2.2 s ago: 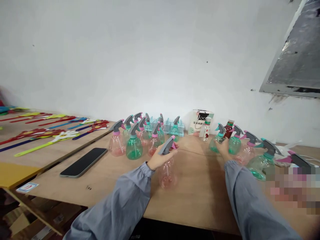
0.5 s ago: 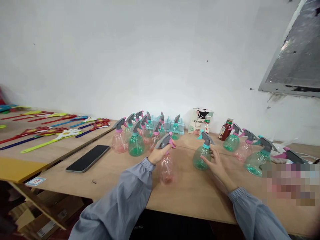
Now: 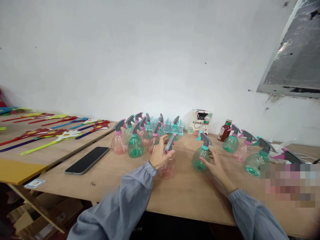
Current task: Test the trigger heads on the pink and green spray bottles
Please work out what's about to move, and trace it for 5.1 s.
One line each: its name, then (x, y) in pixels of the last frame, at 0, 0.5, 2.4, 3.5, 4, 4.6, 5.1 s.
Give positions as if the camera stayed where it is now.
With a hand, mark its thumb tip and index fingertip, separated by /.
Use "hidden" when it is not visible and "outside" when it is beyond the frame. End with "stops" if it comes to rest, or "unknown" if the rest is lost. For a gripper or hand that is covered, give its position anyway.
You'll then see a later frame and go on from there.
pink spray bottle: (167, 161) hidden (176, 131) stops
green spray bottle with teal collar: (202, 157) (202, 156) (173, 168) (172, 169) (172, 167) (171, 159) (173, 149)
pink spray bottle: (284, 173) (284, 173) (254, 177) (207, 160) (207, 160) (207, 160) (207, 163)
right hand: (201, 156)/(205, 146) (201, 157)/(205, 147) (249, 172)/(256, 168) (209, 158)/(211, 151) (209, 158)/(211, 151) (207, 161)/(211, 151) (204, 163)/(211, 153)

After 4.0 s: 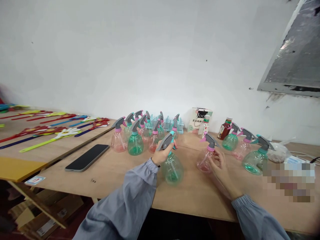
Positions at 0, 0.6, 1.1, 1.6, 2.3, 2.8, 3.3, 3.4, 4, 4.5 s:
green spray bottle with teal collar: (172, 165) (171, 157) (173, 147) (174, 138) stops
pink spray bottle: (207, 158) (207, 158) (207, 161) (192, 165) (175, 170) (176, 169) (178, 173) (178, 172) (179, 173) (180, 167)
green spray bottle with teal collar: (257, 159) (257, 159) (257, 159) (257, 159) (249, 160) (219, 158) stops
left hand: (177, 142)/(176, 147) (173, 142)/(172, 136) (177, 137)/(169, 131) (201, 157)/(192, 138) (183, 150)/(186, 144) (182, 145)/(180, 149) (184, 146)/(182, 152) (184, 146)/(182, 150) (185, 146)/(184, 153) (189, 156)/(183, 139)
right hand: (208, 156)/(211, 149) (206, 159)/(211, 149) (203, 161)/(211, 151) (185, 177)/(191, 158) (246, 153)/(255, 151) (218, 153)/(222, 151) stops

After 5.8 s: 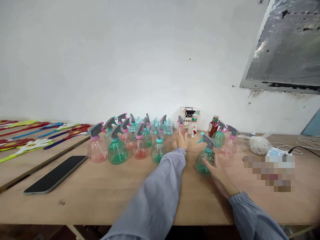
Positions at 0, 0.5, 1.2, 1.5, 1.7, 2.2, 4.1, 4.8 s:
green spray bottle with teal collar: (206, 159) (182, 169) (171, 177) (171, 177) (170, 178) (172, 175) (178, 138) (178, 138)
pink spray bottle: (230, 145) (230, 145) (223, 148) (221, 149) (213, 155) (213, 156) (187, 172) (162, 177)
right hand: (202, 158)/(207, 148) (188, 173)/(189, 156) unknown

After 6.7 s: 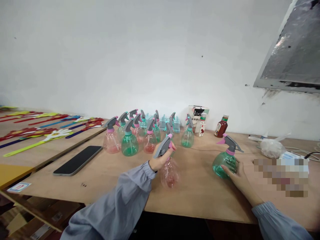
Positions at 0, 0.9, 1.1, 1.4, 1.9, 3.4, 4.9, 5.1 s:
pink spray bottle: (170, 169) (182, 167) (184, 155) (186, 145) (185, 146) (186, 146) (187, 147) (194, 154)
green spray bottle with pink collar: (225, 162) (225, 163) (224, 165) (222, 163) (206, 162) (218, 158) hidden (231, 139)
left hand: (176, 147)/(175, 150) (185, 172)/(182, 154) (189, 159)/(182, 146) (192, 148)/(184, 139) (191, 149)/(184, 139) (190, 150)/(184, 139) (191, 152)/(186, 140) (198, 160)/(194, 146)
right hand: (221, 165)/(230, 157) (224, 164)/(228, 155) (224, 154)/(224, 145) (218, 145)/(213, 136) (207, 135)/(205, 137) (221, 135)/(219, 135) unknown

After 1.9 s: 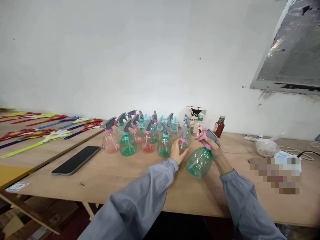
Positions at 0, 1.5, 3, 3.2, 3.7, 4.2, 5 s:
green spray bottle with teal collar: (187, 134) (187, 134) (187, 134) (187, 134) (187, 136) (186, 141) (185, 147)
pink spray bottle: (182, 146) (183, 146) (184, 147) (192, 154) (200, 164) (197, 164) (195, 168)
green spray bottle with pink collar: (201, 160) (214, 157) hidden (226, 138) stops
left hand: (188, 149)/(182, 139) (188, 150)/(182, 140) (189, 152)/(183, 141) (195, 159)/(191, 146) (192, 139)/(186, 130) (191, 149)/(183, 134) (189, 155)/(180, 143)
right hand: (203, 134)/(201, 137) (216, 135)/(215, 135) unknown

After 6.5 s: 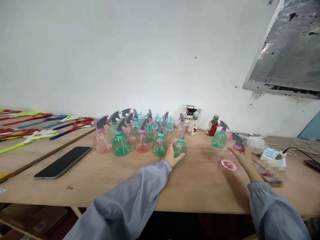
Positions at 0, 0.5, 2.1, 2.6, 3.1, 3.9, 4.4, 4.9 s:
pink spray bottle: (181, 126) (181, 126) (182, 126) (183, 148) (176, 152) stops
green spray bottle with teal collar: (179, 147) (180, 147) (201, 161) (194, 165) (195, 167) (198, 166) (250, 164) (249, 160)
pink spray bottle: (231, 156) (233, 149) (231, 145) stops
left hand: (184, 154)/(175, 142) (184, 155)/(175, 142) (188, 130)/(187, 125) (190, 153)/(190, 146) (182, 158)/(184, 149) stops
right hand: (227, 148)/(234, 145) (226, 148)/(239, 144) (207, 143)/(201, 140) (199, 140)/(194, 141) (199, 143)/(195, 143) (204, 146)/(202, 146) (251, 145)/(256, 145) (245, 149)/(255, 148)

